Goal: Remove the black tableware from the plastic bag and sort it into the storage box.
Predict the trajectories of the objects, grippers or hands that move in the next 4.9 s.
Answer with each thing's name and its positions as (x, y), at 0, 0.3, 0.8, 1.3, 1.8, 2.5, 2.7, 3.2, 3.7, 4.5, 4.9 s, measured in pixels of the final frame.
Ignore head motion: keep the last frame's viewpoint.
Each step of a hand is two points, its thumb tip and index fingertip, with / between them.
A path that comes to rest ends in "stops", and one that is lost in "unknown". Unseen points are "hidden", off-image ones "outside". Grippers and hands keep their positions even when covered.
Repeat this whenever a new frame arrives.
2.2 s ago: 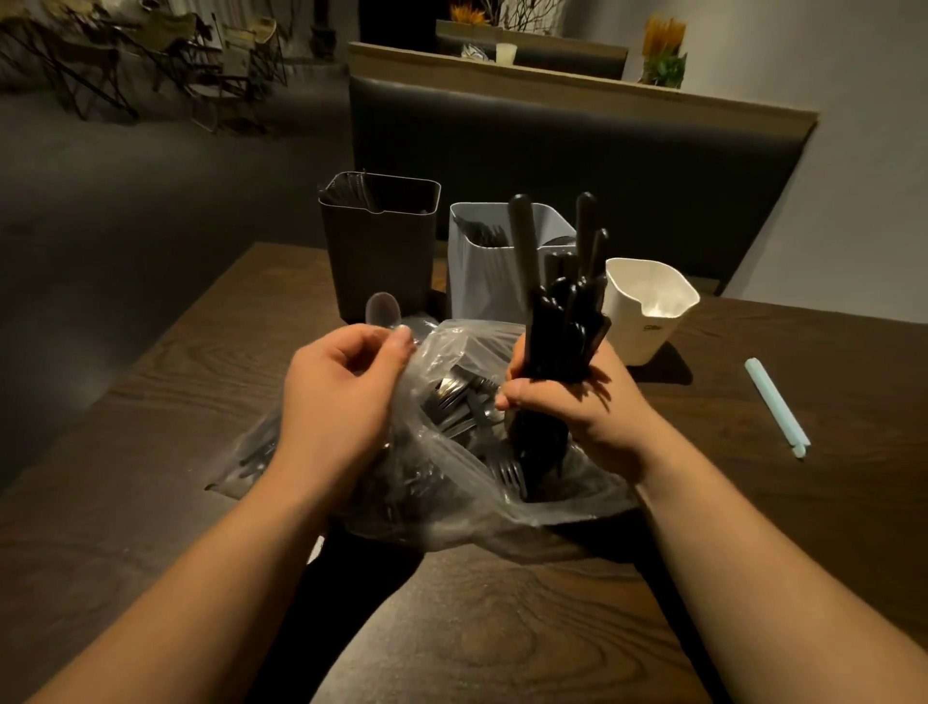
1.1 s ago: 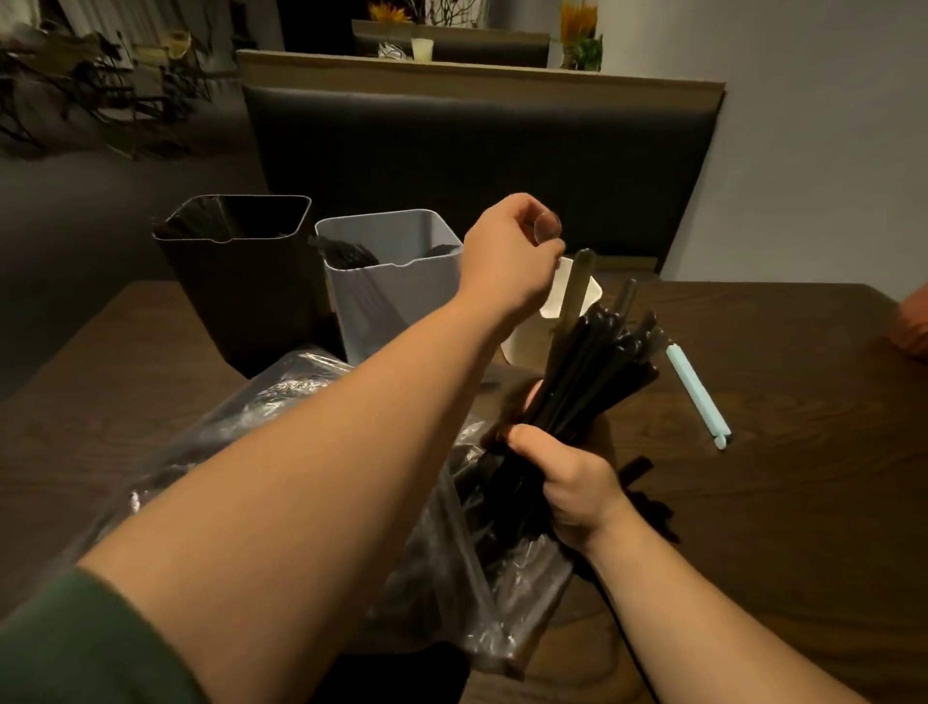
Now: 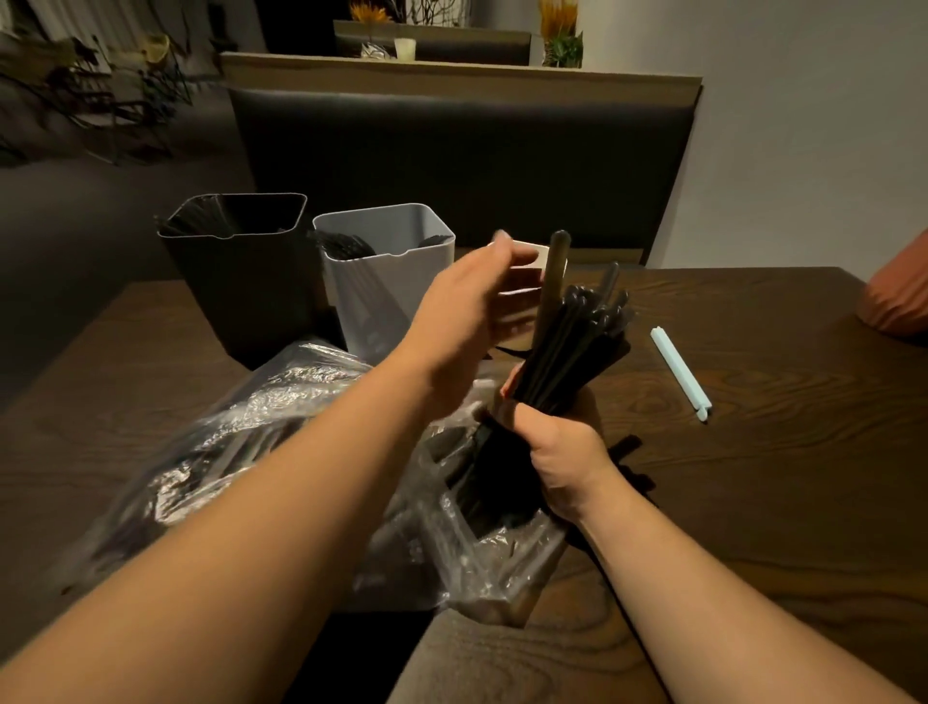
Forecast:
bunch of black plastic cutlery: (551, 375) (465, 361) (434, 397) (398, 387) (302, 395) (275, 418) (269, 416) (270, 403) (256, 401) (253, 409) (289, 413)
translucent dark plastic knife: hidden hidden hidden hidden hidden (304, 401) (300, 394) (310, 355) (285, 161) hidden hidden
stack of black plastic forks: hidden hidden hidden hidden hidden hidden hidden hidden hidden (277, 382) (293, 369)
left hand: (516, 243)/(543, 259) (541, 371)/(436, 179) (487, 412)/(416, 305) (457, 414)/(442, 381) (300, 327)/(301, 345) (301, 374)/(310, 383) (302, 372)/(314, 382) (290, 358)/(314, 368) (276, 362)/(289, 369) (283, 361)/(297, 379) (307, 368)/(339, 366)

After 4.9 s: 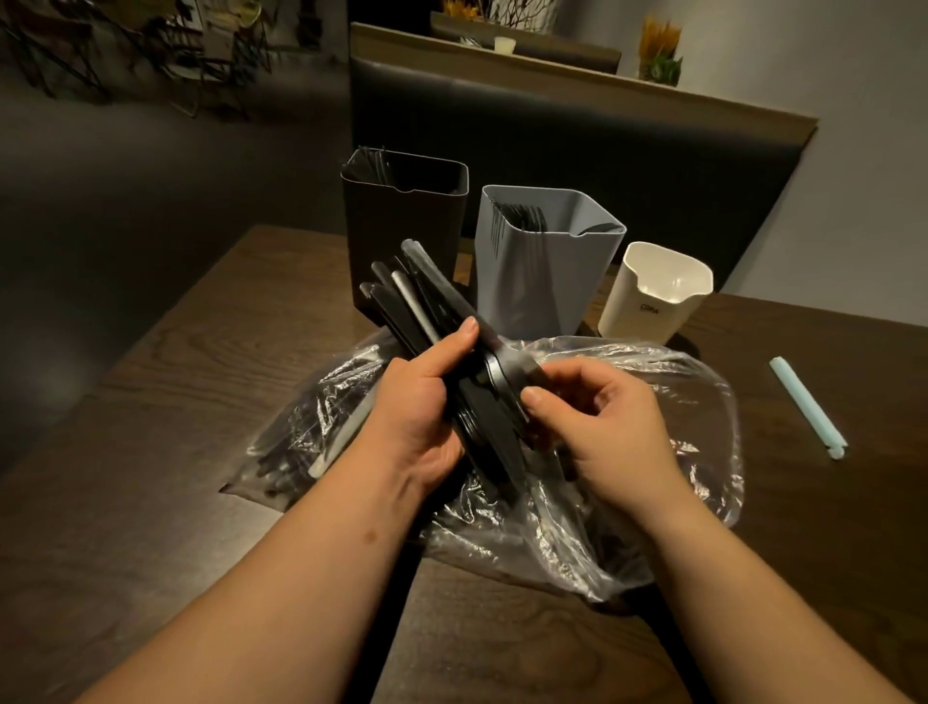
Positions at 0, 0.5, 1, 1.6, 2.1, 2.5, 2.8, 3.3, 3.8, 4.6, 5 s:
bunch of black plastic cutlery: (457, 370) (454, 373) (442, 369) (447, 368) (452, 372) (454, 374) (454, 374) (439, 367) (442, 368) (438, 371) (429, 373)
stack of black plastic forks: (476, 327) (471, 333) (467, 337) (524, 279) (671, 97) (598, 168) (536, 218) hidden hidden hidden hidden
few dark plastic knives: hidden hidden hidden hidden hidden hidden hidden hidden (478, 331) (504, 328) (512, 298)
left hand: (498, 328)/(502, 334) (491, 329)/(497, 331) (463, 310)/(477, 310) (471, 312)/(487, 330) (471, 313)/(475, 319) (470, 315)/(476, 314) (464, 308)/(481, 328) (472, 314)/(481, 342) (459, 303)/(484, 334) (456, 313)/(480, 300) (444, 305)/(467, 295)
right hand: (521, 395)/(524, 377) (527, 392)/(520, 360) (516, 408)/(524, 335) (585, 269)/(596, 238) (759, 68)/(775, 45) (631, 97)/(630, 58) (560, 207)/(544, 184) (475, 389)/(493, 383) (510, 406)/(510, 379) (561, 332)/(556, 336) (580, 271)/(575, 269)

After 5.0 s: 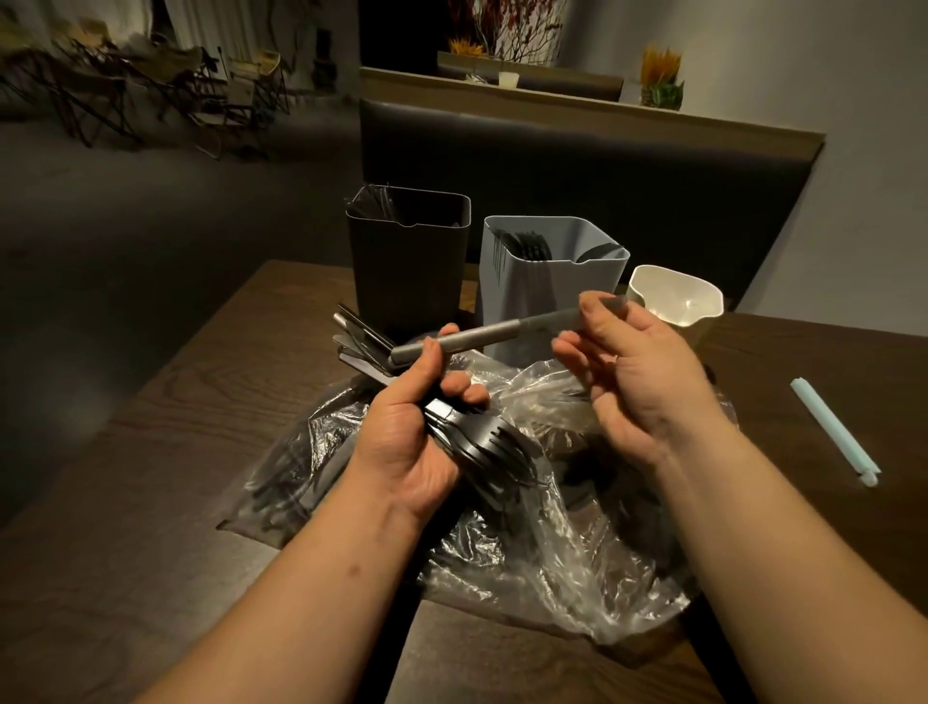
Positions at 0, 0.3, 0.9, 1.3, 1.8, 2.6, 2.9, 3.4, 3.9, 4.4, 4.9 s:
bunch of black plastic cutlery: (432, 406) (431, 404) (437, 402) (440, 406) (449, 408) (464, 411) (463, 410) (455, 412) stops
few dark plastic knives: (515, 328) (514, 300) (472, 141) (435, 209) (440, 221) stops
stack of black plastic forks: hidden hidden hidden hidden hidden (498, 406) (520, 399) (522, 393) (572, 299) (635, 189) (549, 249)
left hand: (446, 338)/(468, 327) (446, 336)/(456, 340) (451, 345)/(445, 343) (455, 345)/(446, 345) (457, 339)/(457, 367) (495, 355)/(501, 359) (492, 356)/(488, 351) (484, 352)/(489, 361) (469, 336)/(481, 367) (471, 343)/(481, 363) (463, 336)/(478, 362)
right hand: (582, 300)/(577, 298) (592, 273)/(581, 256) (507, 78)/(532, 34) (443, 196)/(425, 176) (498, 358)/(494, 356) (559, 418)/(553, 414) (599, 397)/(581, 396) (597, 402)/(601, 378) (650, 277)/(682, 255) (674, 130)/(698, 96) (569, 251)/(540, 233)

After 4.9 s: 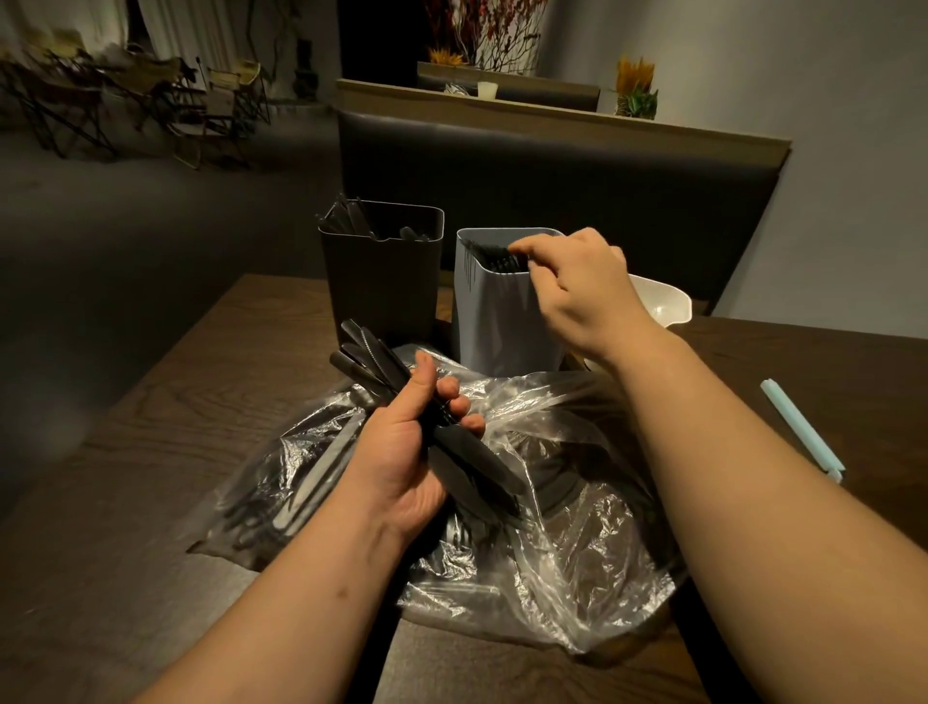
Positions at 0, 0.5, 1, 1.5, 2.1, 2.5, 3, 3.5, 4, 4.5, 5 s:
bunch of black plastic cutlery: (428, 421) (420, 419) (445, 419) (453, 418) (449, 426) (447, 424) (445, 427) (431, 425) (433, 418) stops
few dark plastic knives: hidden hidden (470, 394) (463, 365) (463, 361) (507, 348) (490, 359) (485, 208) (417, 202) (394, 233) (394, 233)
black plastic fork: hidden hidden hidden hidden hidden hidden hidden hidden hidden (433, 183) (588, 131)
left hand: (434, 349)/(449, 375) (411, 346)/(438, 375) (462, 387)/(481, 374) (461, 390)/(475, 376) (467, 386)/(486, 373) (453, 372)/(458, 350) (449, 367)/(465, 370) (415, 354)/(441, 361) stops
right hand: (537, 263)/(510, 245) (465, 453)/(467, 425) (500, 434)/(496, 441) (515, 419)/(500, 427) (518, 406)/(508, 396) (573, 367)/(543, 360) (542, 383)/(532, 370) (551, 176)/(534, 174) (431, 159)/(432, 138) (421, 199)/(419, 160) (627, 86)/(642, 69)

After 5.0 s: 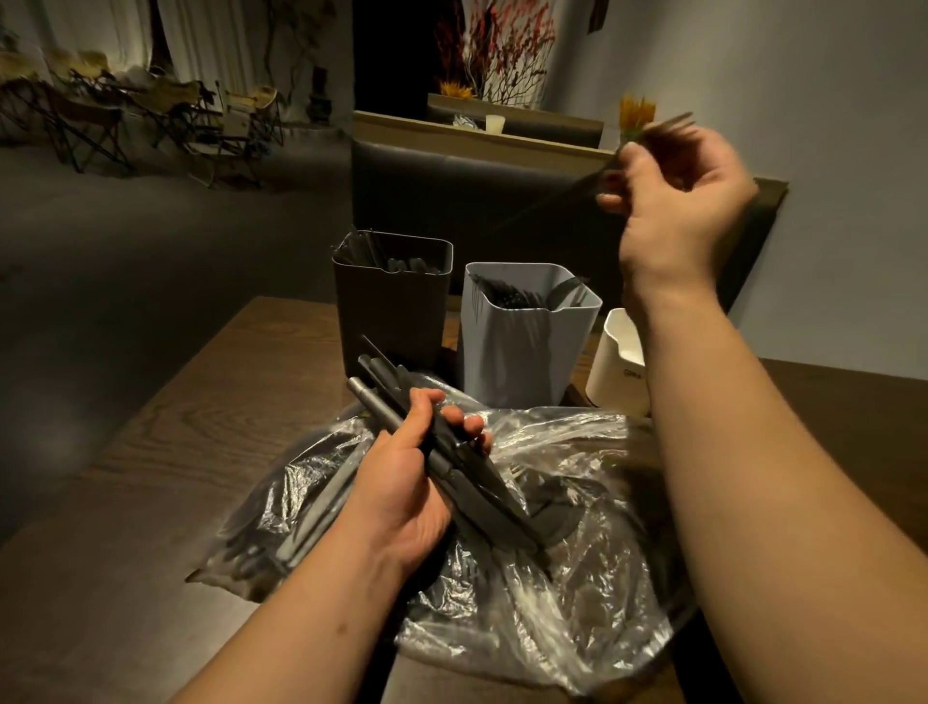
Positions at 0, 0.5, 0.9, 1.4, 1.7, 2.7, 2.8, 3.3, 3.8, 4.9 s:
bunch of black plastic cutlery: (442, 447) (444, 455) (426, 443) (430, 437) (420, 431) (432, 436) (432, 435) (393, 448) (566, 571) (555, 452)
black plastic fork: (594, 181) (539, 289) hidden hidden hidden hidden hidden hidden hidden hidden
left hand: (428, 384)/(452, 392) (431, 389)/(455, 395) (423, 389)/(460, 398) (429, 392)/(462, 395) (427, 394)/(455, 385) (456, 415)/(473, 384) (456, 407)/(473, 385) (372, 353)/(386, 391) (589, 537)/(593, 530) (579, 495)/(585, 496)
right hand: (632, 143)/(646, 128) (548, 273)/(537, 249) (493, 394)/(494, 397) (512, 448)/(504, 462) (535, 442)/(528, 424) (520, 448)/(529, 432) (521, 442)/(516, 436) (489, 467)/(479, 455) (526, 432)/(484, 464) (532, 429)/(482, 455)

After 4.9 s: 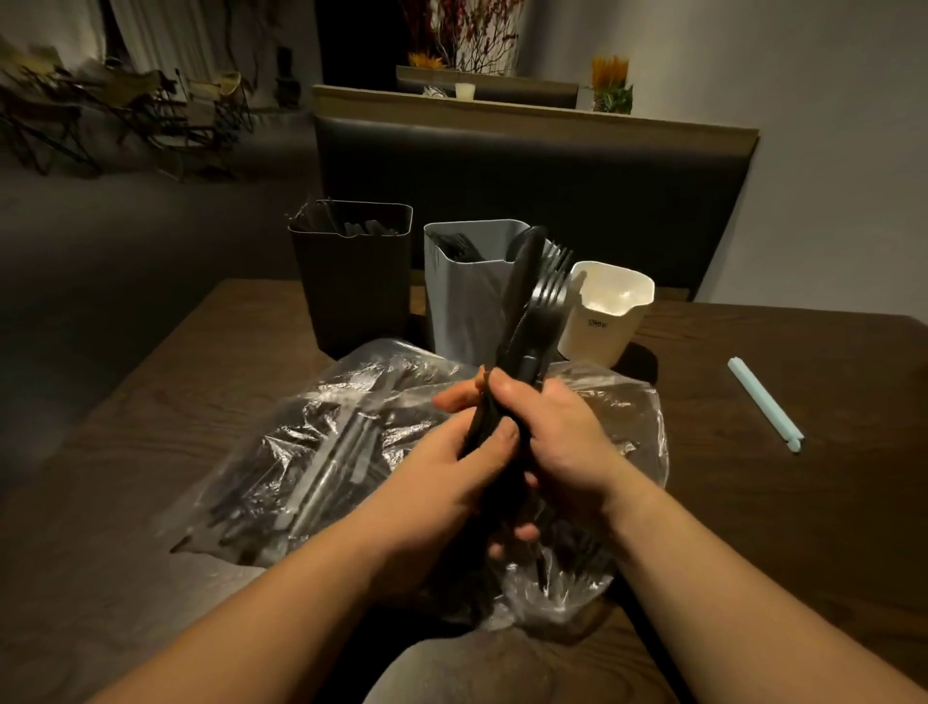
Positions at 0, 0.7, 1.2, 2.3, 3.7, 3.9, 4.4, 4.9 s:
bunch of black plastic cutlery: (510, 392) (448, 353) (470, 364) (461, 356) (414, 343) (406, 345) (385, 345) (375, 337)
pair of dark plastic forks: (534, 348) (478, 331) (500, 359) (499, 331) hidden hidden hidden hidden
small bunch of dark plastic knives: hidden hidden hidden hidden (457, 349) (456, 338) (517, 324) (450, 350)
left hand: (530, 426)/(542, 432) (464, 390)/(475, 410) (479, 405)/(491, 401) (462, 391)/(472, 403) (452, 389)/(444, 383) (419, 365)/(439, 372) (424, 370)/(418, 372) (397, 352)/(423, 359)
right hand: (489, 373)/(443, 403) (506, 239)/(497, 236) (536, 300)/(524, 284) (513, 252)/(501, 246) (435, 279)/(459, 314) (437, 284)/(450, 316) (486, 244)/(478, 254) (429, 269)/(426, 293)

